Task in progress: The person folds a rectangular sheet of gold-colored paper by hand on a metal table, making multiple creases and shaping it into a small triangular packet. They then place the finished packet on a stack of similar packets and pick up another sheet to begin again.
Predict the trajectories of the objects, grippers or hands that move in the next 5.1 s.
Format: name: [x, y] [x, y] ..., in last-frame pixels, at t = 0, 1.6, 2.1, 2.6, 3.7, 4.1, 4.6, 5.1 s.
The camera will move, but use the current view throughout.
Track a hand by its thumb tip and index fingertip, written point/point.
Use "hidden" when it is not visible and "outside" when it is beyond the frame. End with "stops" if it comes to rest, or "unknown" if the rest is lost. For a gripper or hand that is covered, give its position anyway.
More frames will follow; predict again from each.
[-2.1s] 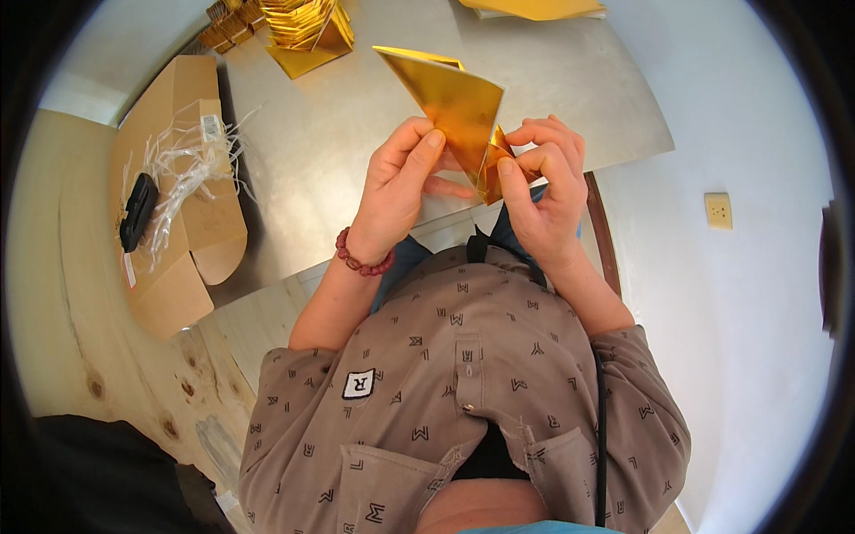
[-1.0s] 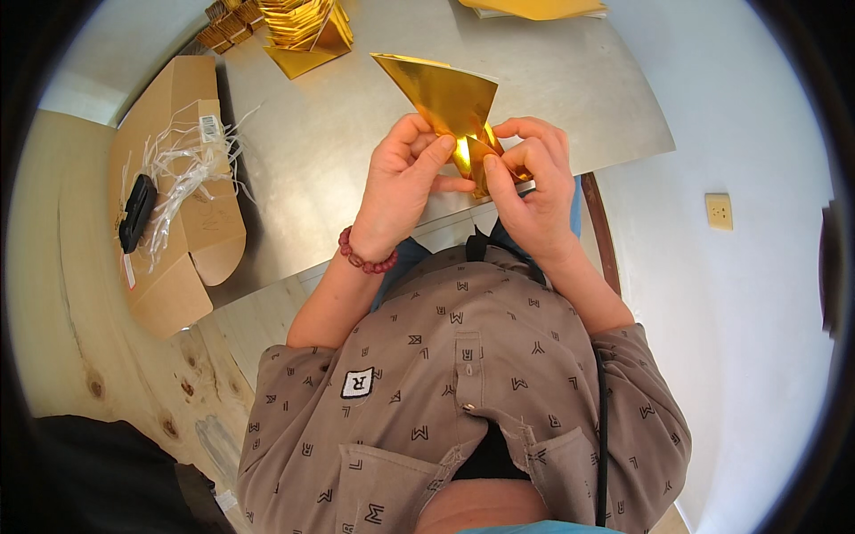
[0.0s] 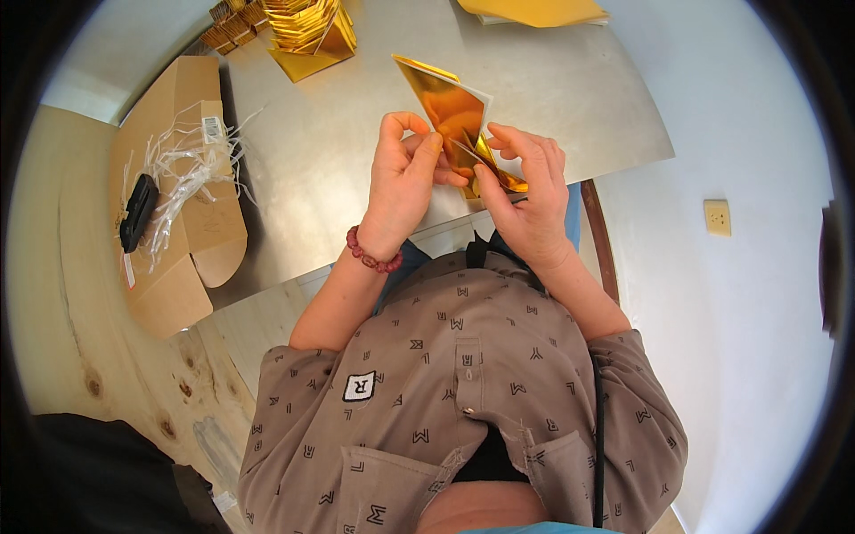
folded gold foil paper: [462, 128] [457, 130] [460, 125] [475, 124] [442, 128] stops
left hand: [434, 132]/[427, 130] [424, 128]/[446, 121] [429, 134]/[452, 126] [425, 124]/[441, 117] [457, 139]/[456, 138] [460, 149]/[458, 140] [457, 155]/[455, 143] [454, 141]/[451, 134]
right hand: [483, 169]/[488, 131] [490, 166]/[494, 157] [491, 159]/[497, 151] [485, 160]/[498, 141] [478, 164]/[483, 152] [487, 152]/[495, 157] [499, 146]/[502, 159] [486, 155]/[480, 156]

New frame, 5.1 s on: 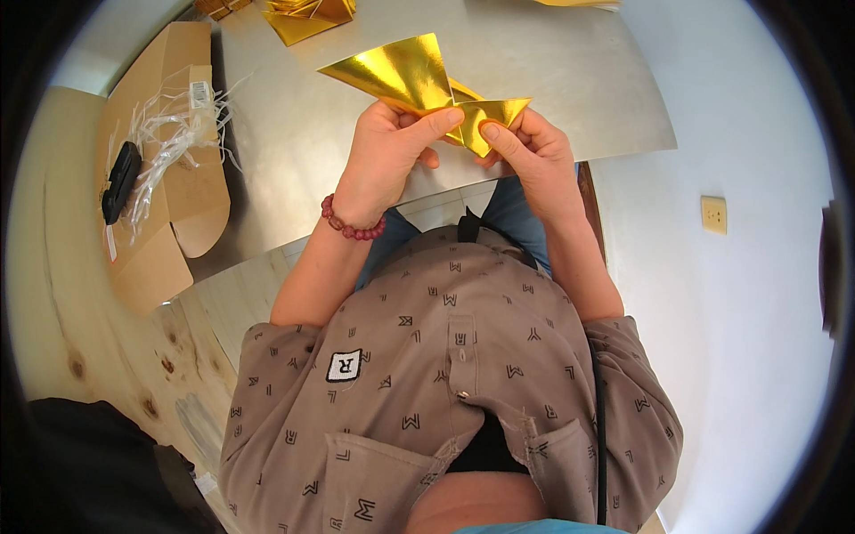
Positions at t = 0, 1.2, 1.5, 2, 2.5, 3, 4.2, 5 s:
folded gold foil paper: [438, 96] [442, 125] [445, 128] [443, 126] [444, 129] [445, 132] [441, 128] [448, 146]
left hand: [452, 110]/[450, 102] [411, 125]/[427, 109] [427, 137]/[427, 117] [428, 139]/[421, 107] [428, 143]/[418, 112] [427, 144]/[419, 112] [422, 122]/[421, 103] [441, 200]/[442, 175]
right hand: [485, 127]/[479, 127] [468, 125]/[467, 106] [480, 137]/[470, 120] [457, 124]/[434, 88] [457, 113]/[432, 74] [467, 100]/[443, 61] [478, 162]/[457, 129] [489, 194]/[465, 154]

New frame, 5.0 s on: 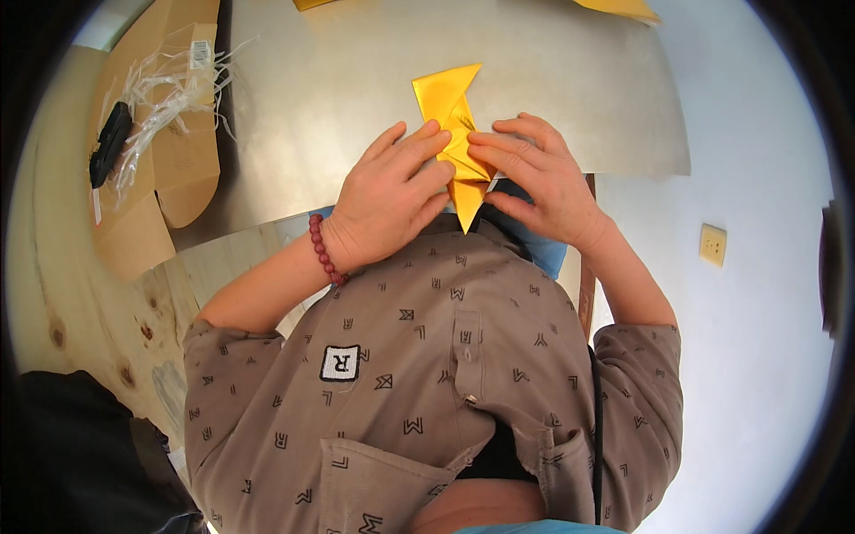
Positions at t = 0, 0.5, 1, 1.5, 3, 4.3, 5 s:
folded gold foil paper: [457, 136] [457, 128] [457, 120] [462, 121] [489, 140] [504, 111] [515, 125]
left hand: [442, 191]/[447, 166] [443, 171]/[437, 160] [446, 145]/[431, 143] [444, 142]/[430, 135] [467, 164]/[434, 139] [483, 131]/[498, 120] [499, 150]/[508, 127]
right hand: [492, 191]/[474, 147] [489, 171]/[480, 152] [479, 148]/[491, 148] [481, 147]/[498, 151] [493, 188]/[484, 173] [532, 164]/[526, 152] [563, 153]/[553, 148]

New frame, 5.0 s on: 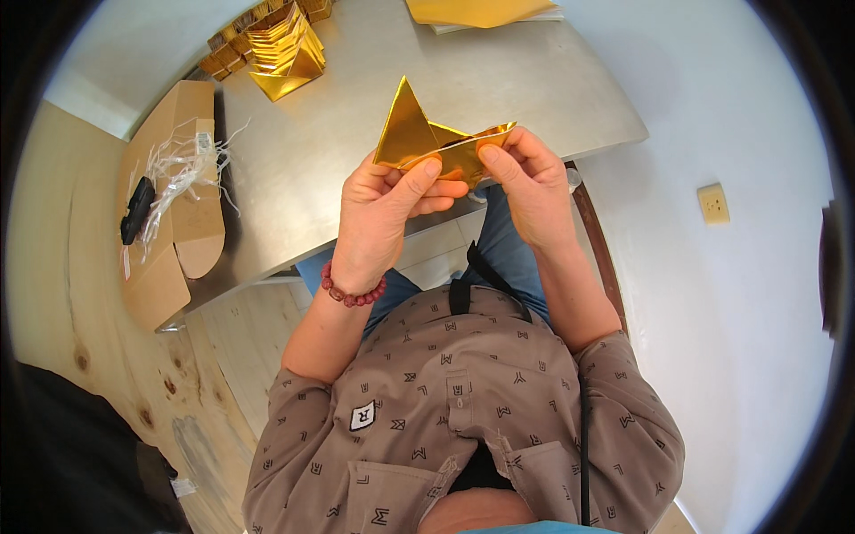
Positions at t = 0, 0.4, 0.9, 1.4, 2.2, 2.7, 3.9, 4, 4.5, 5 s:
left hand: [427, 163]/[433, 145] [425, 162]/[432, 146] [427, 162]/[434, 148] [422, 156]/[434, 145] [416, 153]/[429, 149] [420, 154]/[432, 150] [422, 152]/[435, 148] [420, 151]/[431, 148] [423, 152]/[432, 154] [422, 145]/[427, 151]
right hand: [485, 147]/[477, 148] [487, 143]/[478, 146] [489, 138]/[480, 141] [491, 135]/[476, 139] [485, 139]/[477, 149] [490, 137]/[481, 146] [480, 154]/[474, 165] [479, 157]/[475, 169] [490, 157]/[480, 168] [479, 167]/[466, 165]

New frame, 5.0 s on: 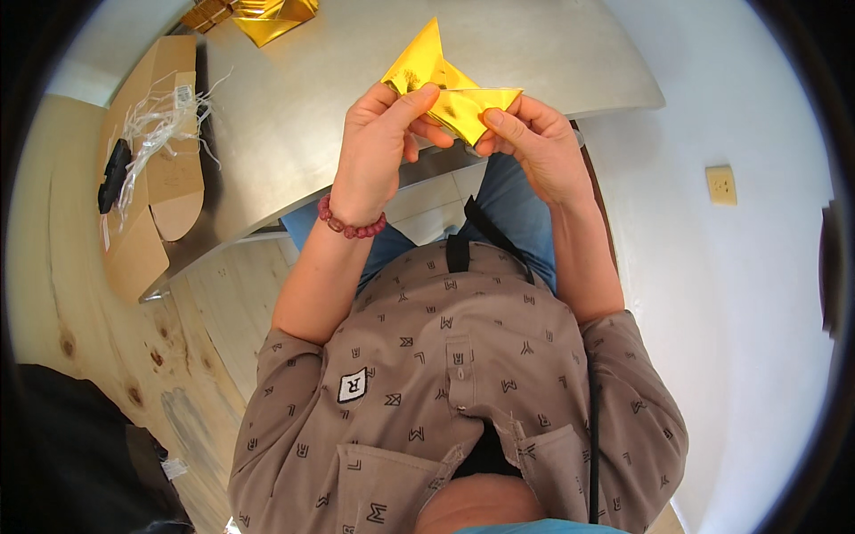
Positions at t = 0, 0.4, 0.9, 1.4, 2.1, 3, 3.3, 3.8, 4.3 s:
left hand: [426, 86]/[430, 94] [429, 83]/[429, 99] [431, 87]/[431, 107] [437, 96]/[432, 110] [450, 116]/[446, 112] [469, 135]/[469, 118] [469, 145]/[471, 122] [459, 147]/[445, 108] [407, 91]/[424, 103]
right hand: [488, 114]/[473, 111] [477, 125]/[468, 112] [470, 139]/[461, 121] [469, 128]/[459, 109] [473, 117]/[469, 115] [485, 106]/[490, 122] [503, 103]/[501, 116] [463, 125]/[467, 103] [456, 131]/[468, 127]

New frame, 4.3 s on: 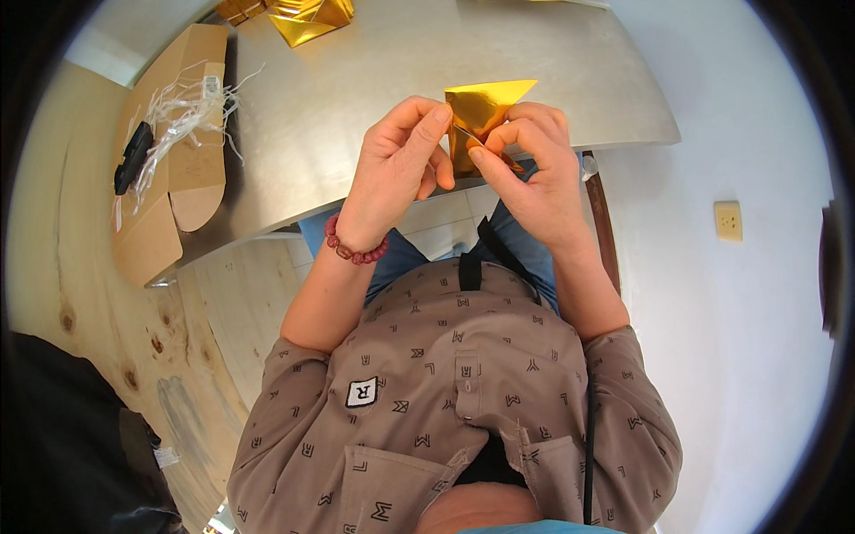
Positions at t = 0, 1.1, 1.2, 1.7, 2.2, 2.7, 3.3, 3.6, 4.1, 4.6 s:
folded gold foil paper: [478, 123] [470, 126] [476, 132] [464, 114] [456, 122] [459, 124] [459, 132] [458, 132] [471, 143] [454, 134]
left hand: [439, 110]/[453, 124] [428, 109]/[448, 128] [436, 115]/[453, 133] [437, 118]/[450, 112] [482, 161]/[484, 142] [496, 168]/[496, 145] [493, 178]/[495, 157] [488, 184]/[493, 164] [439, 176]/[478, 188] [357, 119]/[410, 114]
right hand: [481, 153]/[493, 151] [484, 148]/[493, 110] [481, 148]/[487, 109] [496, 141]/[494, 123] [490, 142]/[504, 146] [489, 138]/[509, 152] [500, 133]/[506, 146] [500, 129]/[509, 147] [525, 112]/[493, 99] [507, 118]/[495, 115]

